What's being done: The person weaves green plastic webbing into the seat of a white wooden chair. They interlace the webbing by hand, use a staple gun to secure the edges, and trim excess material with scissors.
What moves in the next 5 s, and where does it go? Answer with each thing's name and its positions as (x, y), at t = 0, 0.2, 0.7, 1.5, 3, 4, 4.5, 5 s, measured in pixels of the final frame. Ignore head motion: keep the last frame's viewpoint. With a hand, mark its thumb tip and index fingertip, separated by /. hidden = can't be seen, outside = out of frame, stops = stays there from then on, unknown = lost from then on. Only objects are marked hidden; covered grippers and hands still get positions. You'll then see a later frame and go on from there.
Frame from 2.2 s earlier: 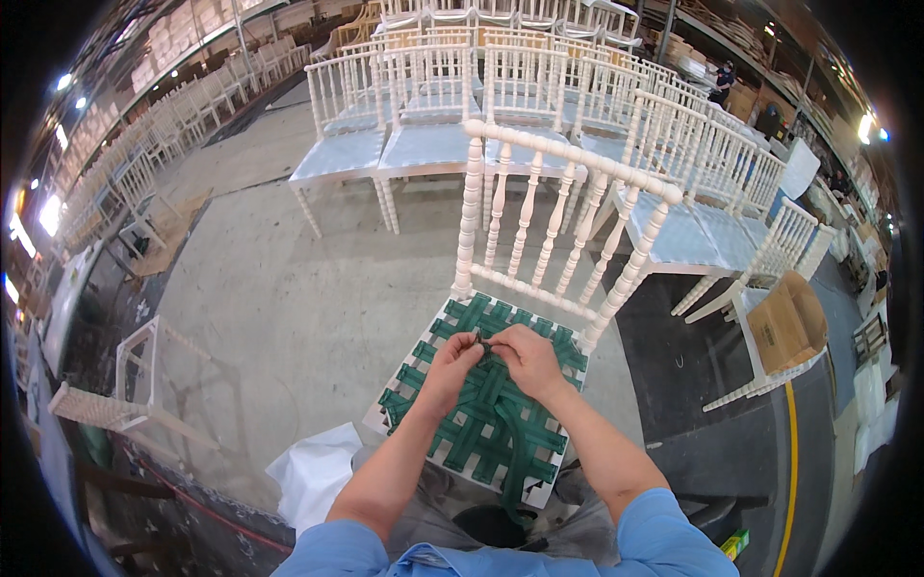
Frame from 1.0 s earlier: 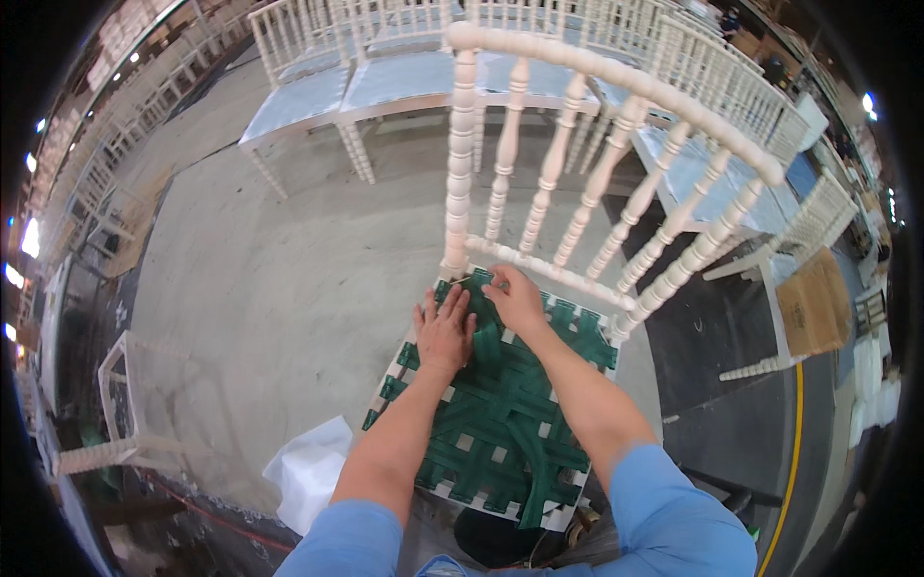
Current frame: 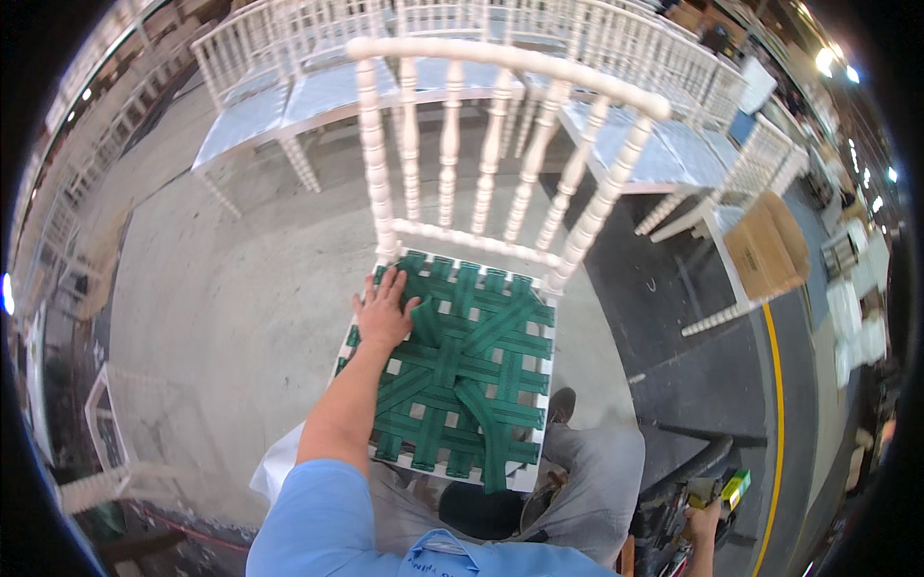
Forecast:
green webbing strap: (476, 404) (460, 404) (432, 395) (425, 392) (445, 405) (505, 489) (505, 489) (521, 511)
yellow pneumatic staple gun: (699, 505) (696, 420) (431, 270) (418, 272) (575, 363) (691, 516) stops
left hand: (415, 300)/(401, 271) (417, 300)/(402, 272) (421, 301)/(405, 272) (410, 302)/(409, 284) (403, 306)/(408, 295) (451, 449)/(449, 449) (430, 428)/(422, 441) (508, 455)/(508, 452)
right hand: (688, 511)/(703, 484) (679, 416)/(691, 386) (405, 260)/(416, 258) (398, 262)/(408, 264) (564, 351)/(571, 334) (688, 503)/(691, 511) (701, 448)/(705, 442) (507, 395)/(493, 406)

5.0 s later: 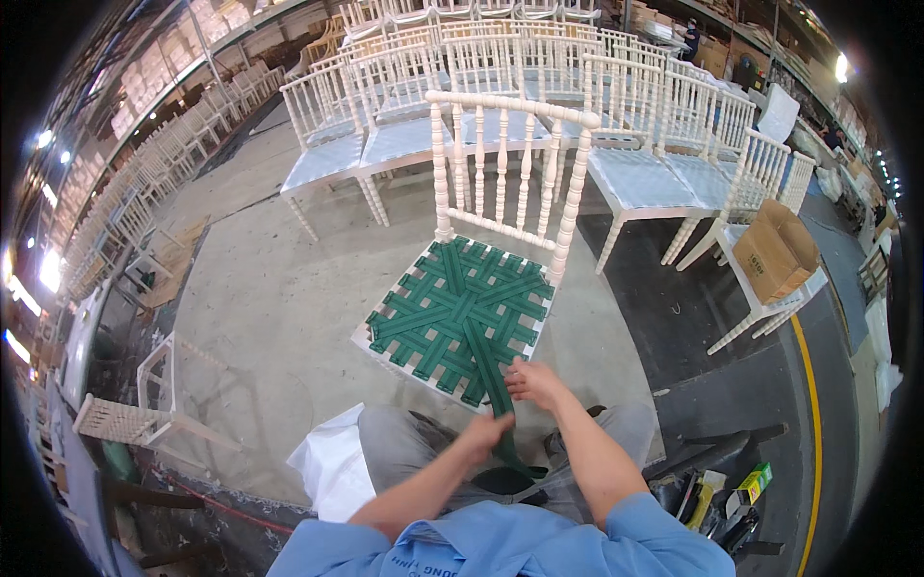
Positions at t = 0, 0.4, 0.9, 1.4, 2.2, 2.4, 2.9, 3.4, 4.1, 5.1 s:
green webbing strap: (494, 382) (477, 400) (470, 380) (473, 384) (478, 399) (488, 391) (479, 389) (464, 388) (452, 386) (424, 375)
yellow pneumatic staple gun: (703, 498) (703, 498) (703, 498) (703, 498) (703, 498) (703, 498) (704, 492) (555, 422) (509, 411) (526, 415)
left hand: (513, 414)/(515, 416) (474, 416)/(490, 424) (453, 376)/(454, 397) (449, 376)/(454, 394) (494, 432)/(476, 444) (503, 431)/(483, 442) (499, 429)/(483, 440) (511, 428)/(498, 437) (513, 429)/(504, 432) (484, 365)/(492, 378)
right hand: (515, 357)/(505, 371) (475, 358)/(470, 372) (505, 426)/(501, 444) (502, 438)/(504, 454) (530, 421)/(528, 415) (700, 461)/(708, 459) (695, 497)/(711, 480) (546, 401)/(549, 406) (495, 405)/(507, 404) (510, 404)/(518, 406)

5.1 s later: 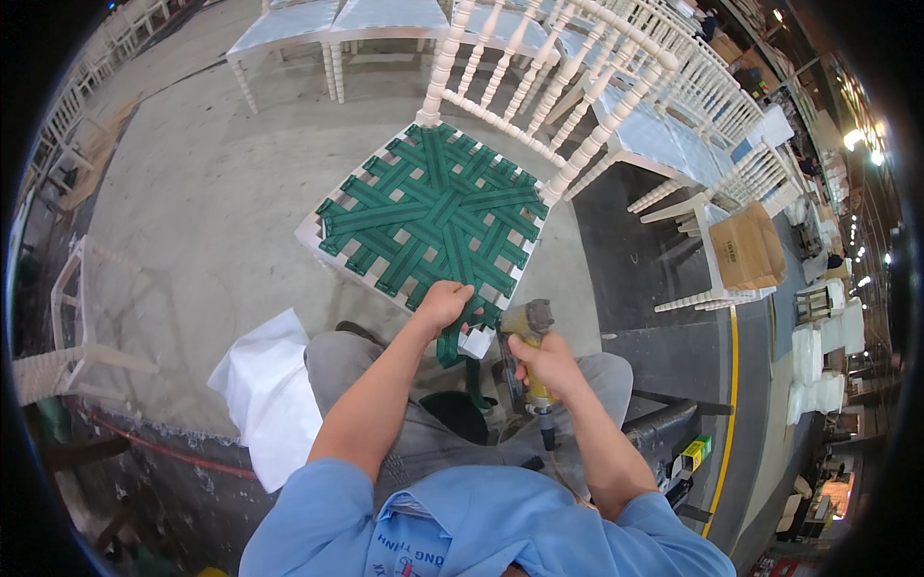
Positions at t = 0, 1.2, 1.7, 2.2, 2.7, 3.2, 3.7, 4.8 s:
green webbing strap: (456, 310) (456, 316) (442, 323) (415, 317) (440, 330) (447, 320) (462, 329) (470, 385)
yellow pneumatic staple gun: (531, 358) (523, 356) (687, 459) (651, 471) stops
red and white handled scissors: (643, 513) (643, 513) (643, 513) (643, 513) (643, 535) (572, 357) (519, 330) (643, 516)
left hand: (472, 284)/(478, 300) (471, 282)/(479, 292) (461, 318)/(462, 319) (440, 312)/(437, 307) (455, 308)/(462, 314) (464, 294)/(468, 302) (474, 312)/(478, 322) (421, 286)/(428, 291)
right hand: (508, 339)/(512, 341) (501, 340)/(504, 337) (687, 437)/(684, 439) (643, 481)/(641, 484) (639, 526)/(647, 520) (553, 367)/(562, 332) (509, 344)/(504, 320) (634, 514)/(638, 514)

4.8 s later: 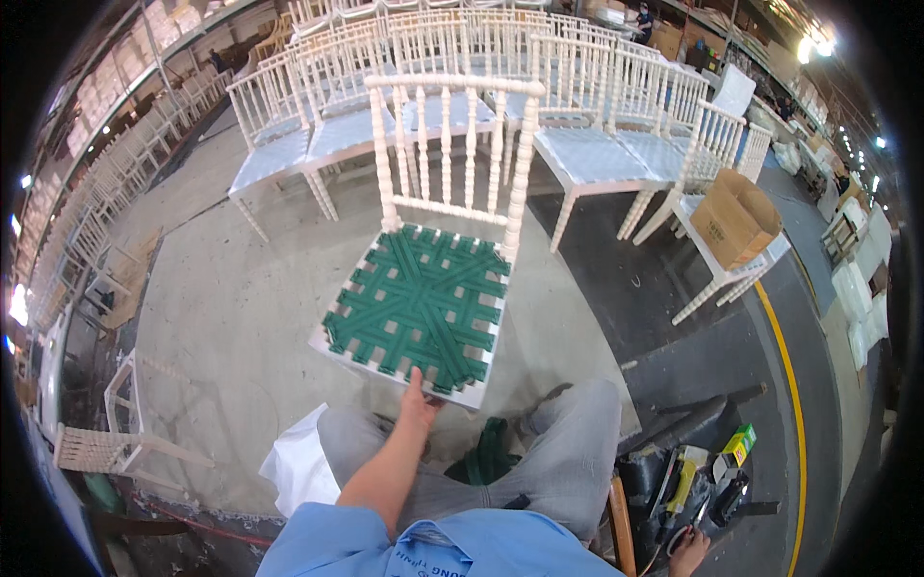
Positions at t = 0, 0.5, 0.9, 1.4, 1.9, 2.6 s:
white wooden chair with green webbed seat: (433, 267) (449, 290) stops
left hand: (414, 362)/(427, 366) (530, 410)/(536, 416) (334, 460)/(343, 462) (337, 509)/(339, 513) (339, 442)/(335, 431) (318, 490)/(309, 479)
right hand: (687, 532)/(694, 530) (704, 450)/(716, 436) (640, 386)/(650, 367) (600, 392)/(603, 370) (597, 408)/(594, 391) (592, 402)/(595, 390)

